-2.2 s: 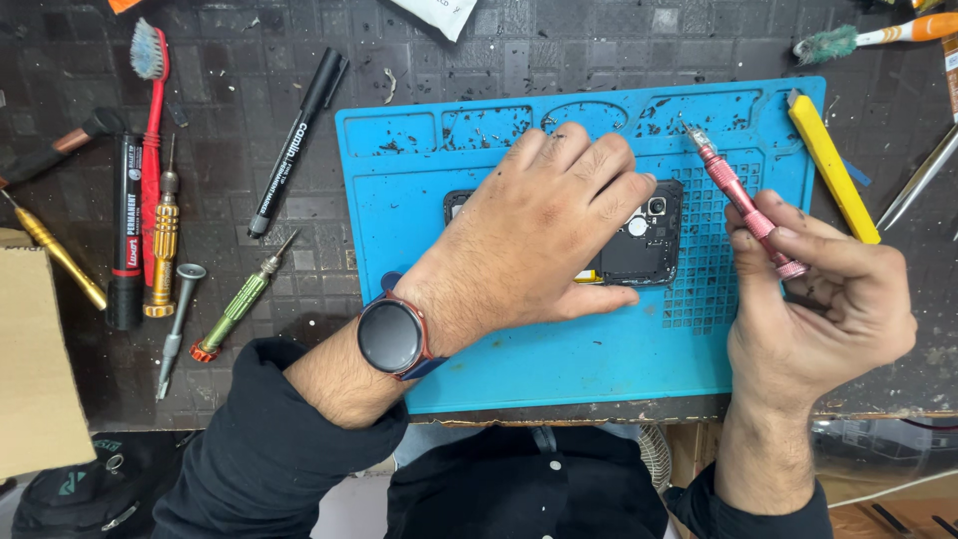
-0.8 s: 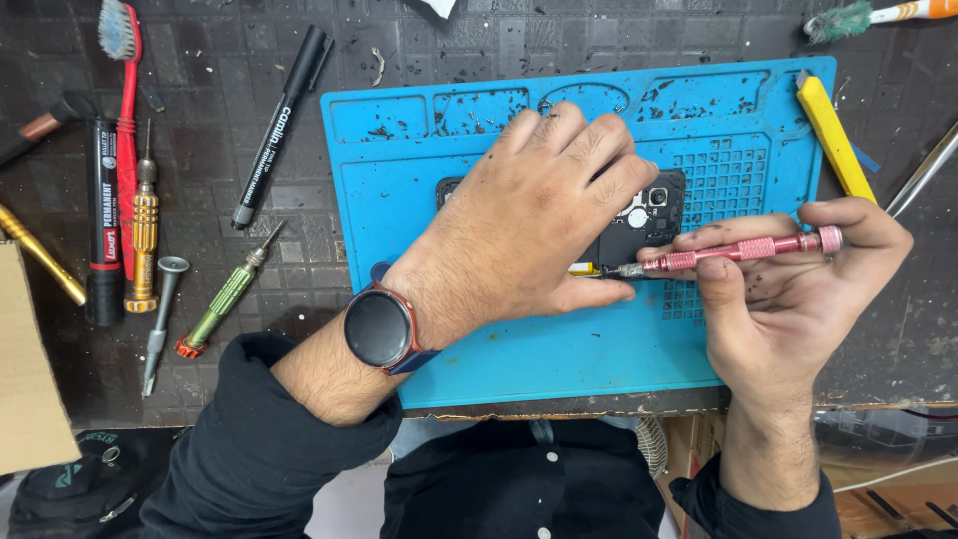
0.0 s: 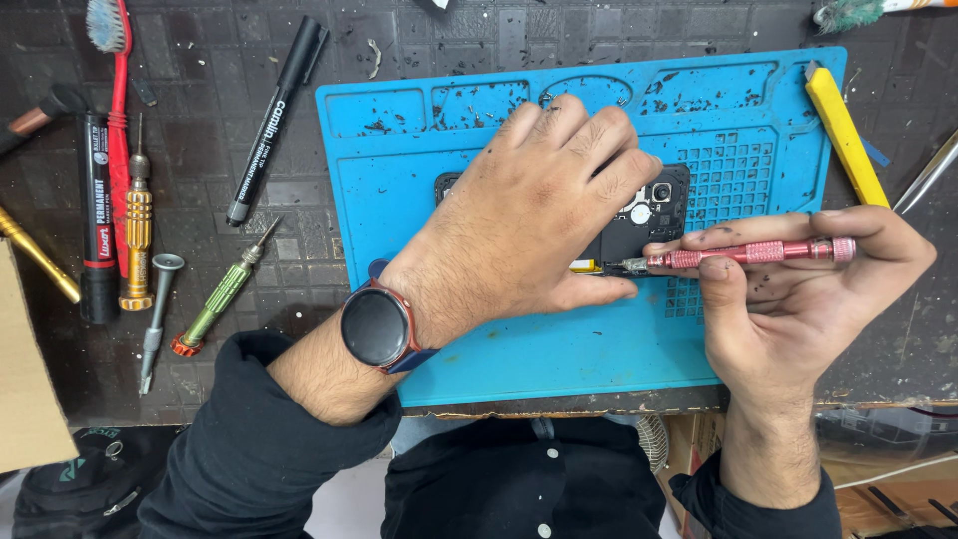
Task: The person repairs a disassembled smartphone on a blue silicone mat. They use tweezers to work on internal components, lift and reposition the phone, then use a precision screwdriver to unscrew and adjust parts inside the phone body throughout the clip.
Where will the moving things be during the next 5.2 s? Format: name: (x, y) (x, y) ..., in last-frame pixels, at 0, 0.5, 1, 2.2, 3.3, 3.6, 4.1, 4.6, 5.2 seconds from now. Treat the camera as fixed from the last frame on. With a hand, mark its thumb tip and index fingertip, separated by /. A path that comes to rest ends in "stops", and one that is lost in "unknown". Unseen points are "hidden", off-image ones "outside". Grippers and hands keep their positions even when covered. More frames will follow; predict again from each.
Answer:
pink precision screwdriver: (730, 256) (762, 255) (775, 260) (775, 264) (720, 257) (724, 253) (726, 258) stops
left hand: (618, 292)/(640, 168) (629, 290)/(618, 228) (635, 257)/(607, 241) (632, 272)/(612, 240) (600, 307)/(611, 233) (601, 303)/(613, 234) (603, 301)/(611, 237) (558, 285)/(602, 242) (556, 275)/(601, 243)
right hand: (707, 241)/(816, 231) (737, 246)/(843, 238) (747, 253)/(849, 244) (752, 259)/(849, 249) (693, 250)/(794, 226) (703, 250)/(801, 227) (702, 255)/(795, 242) (705, 259)/(795, 246) (699, 259)/(782, 259)

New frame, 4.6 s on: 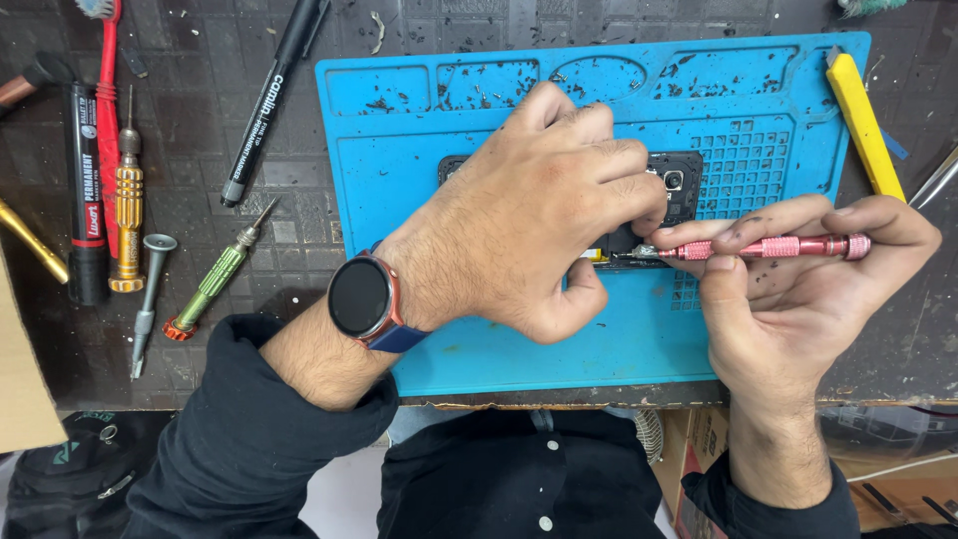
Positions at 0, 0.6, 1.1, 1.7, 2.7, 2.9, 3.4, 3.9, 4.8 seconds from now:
pink precision screwdriver: (744, 249) (745, 253) (743, 254) (725, 301) (732, 271) (710, 290) (680, 272) (673, 288) (674, 296)
left hand: (570, 272)/(619, 228) (569, 262)/(618, 229) (573, 257)/(619, 231) (581, 257)/(622, 227) (592, 255)/(616, 230) (594, 255)/(616, 230) (597, 280)/(627, 229) stops
right hand: (723, 250)/(819, 237) (716, 249)/(806, 249) (714, 245)/(803, 249) (673, 272)/(786, 296) (654, 254)/(789, 256) (650, 266)/(759, 276) (643, 299)/(724, 274) (654, 312)/(718, 294) (653, 307)/(708, 315)

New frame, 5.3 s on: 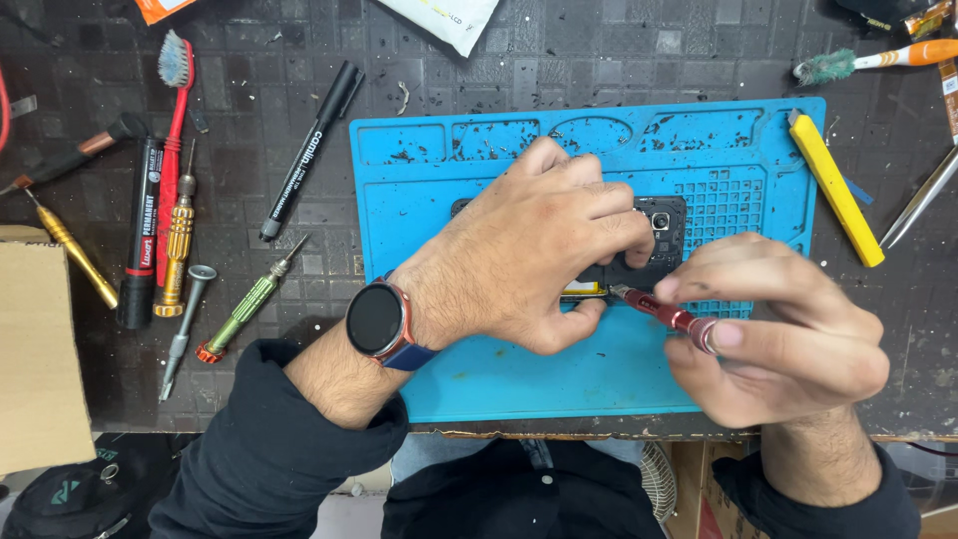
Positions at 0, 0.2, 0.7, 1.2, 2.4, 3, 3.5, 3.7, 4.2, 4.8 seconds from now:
pink precision screwdriver: (666, 313) (667, 310) (667, 308) (669, 312) (749, 167) (775, 166) (787, 178) (775, 185) (776, 192) (807, 294)
left hand: (592, 312)/(617, 266) (590, 311)/(615, 267) (591, 310)/(613, 266) (589, 311)/(611, 267) (596, 308)/(608, 262) (596, 307)/(604, 261) (635, 250)/(625, 202) (633, 241)/(633, 209) (633, 237)/(630, 219) (645, 207)/(596, 199)
right hand: (661, 326)/(716, 323) (649, 319)/(709, 316) (650, 310)/(711, 309) (639, 314)/(718, 318) (755, 185)/(814, 174) (781, 184)/(818, 160) (838, 192)/(822, 177) (813, 195)/(815, 178) (847, 204)/(789, 194) (779, 290)/(814, 281)

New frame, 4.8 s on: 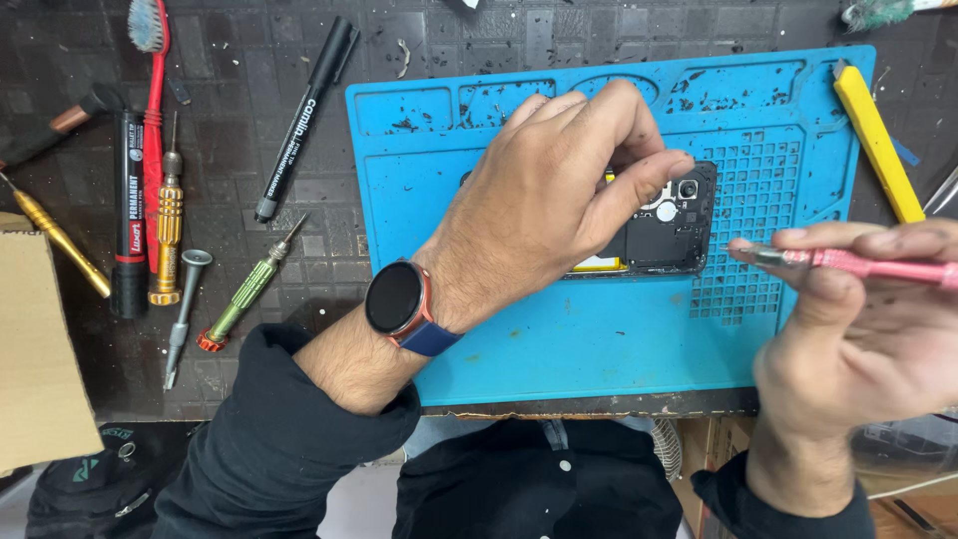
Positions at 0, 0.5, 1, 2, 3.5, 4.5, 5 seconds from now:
pink precision screwdriver: (853, 265) (845, 267) (855, 141) (821, 146) (816, 160) (793, 197) (784, 198)
left hand: (685, 175)/(630, 167) (682, 181)/(633, 173) (673, 168)/(626, 168) (672, 167)/(634, 165) (672, 174)/(632, 163) (666, 173)/(626, 174) (659, 199)/(640, 179)
right hand: (824, 261)/(860, 251) (791, 264)/(848, 260) (800, 146)/(848, 120) (744, 149)/(801, 122) (740, 161)/(792, 134) (761, 214)/(854, 171) (786, 204)/(857, 188)

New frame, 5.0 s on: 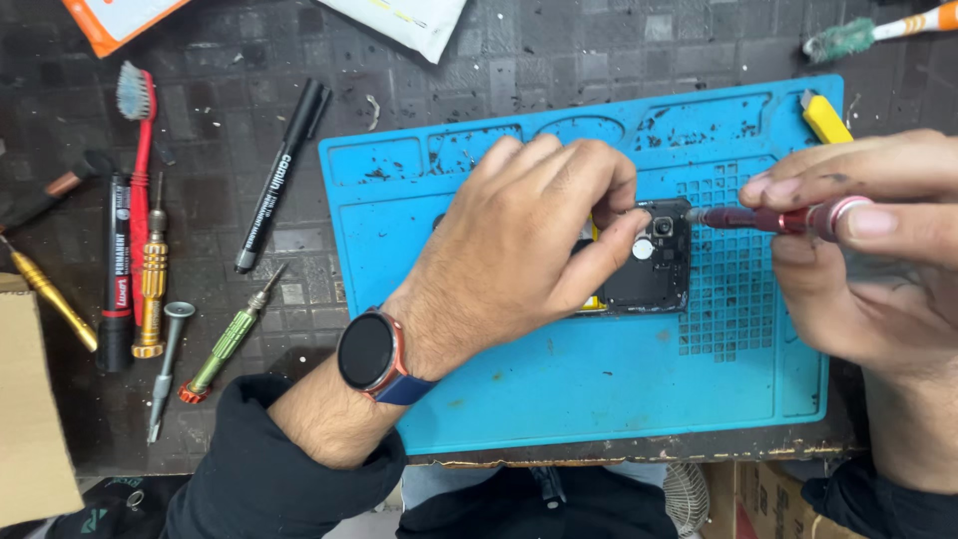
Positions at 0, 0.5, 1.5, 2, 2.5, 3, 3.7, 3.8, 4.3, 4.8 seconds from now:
pink precision screwdriver: (771, 220) (755, 239) (774, 232) (763, 225) (770, 228) (777, 214) (769, 217) (764, 199) (792, 230) (785, 226)
left hand: (635, 228)/(611, 207) (622, 242)/(626, 220) (633, 228)/(632, 212) (625, 216)/(632, 204) (622, 217)/(628, 198) (624, 223)/(621, 204) (626, 238)/(621, 215) stops
right hand: (776, 226)/(847, 206) (739, 237)/(829, 230) (743, 245)/(863, 216) (744, 225)/(850, 205) (744, 241)/(861, 210) (750, 223)/(873, 191) (734, 220)/(858, 192) (721, 220)/(787, 169) (737, 225)/(778, 195) (733, 220)/(771, 195)

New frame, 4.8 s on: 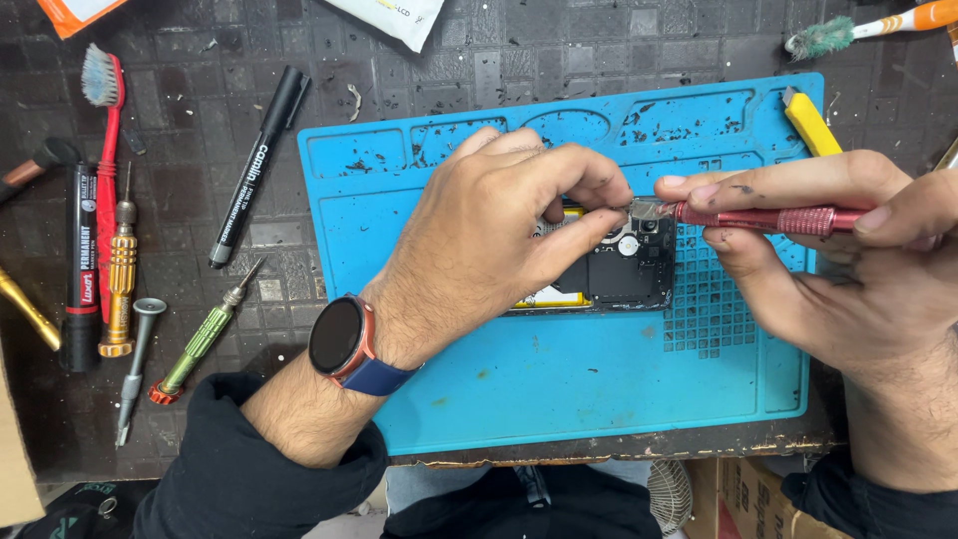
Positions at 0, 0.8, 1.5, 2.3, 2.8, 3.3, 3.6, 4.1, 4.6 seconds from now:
pink precision screwdriver: (766, 219) (765, 213) (795, 170) (776, 178) (759, 184) (747, 207) (755, 203) (757, 197) (709, 169)
left hand: (616, 228)/(609, 205) (616, 228)/(609, 201) (613, 237)/(631, 167) (611, 235)/(632, 169) (613, 233)/(630, 171) (617, 233)/(634, 171) (620, 230)/(634, 179) (619, 241)/(628, 187) (643, 326)/(639, 311)
right hand: (716, 214)/(754, 188) (712, 209)/(746, 183) (725, 185)/(761, 141) (709, 191)/(749, 144) (748, 191)/(773, 164) (725, 217)/(851, 185) (730, 213)/(845, 179) (726, 199)/(878, 144) (691, 166)/(762, 93)

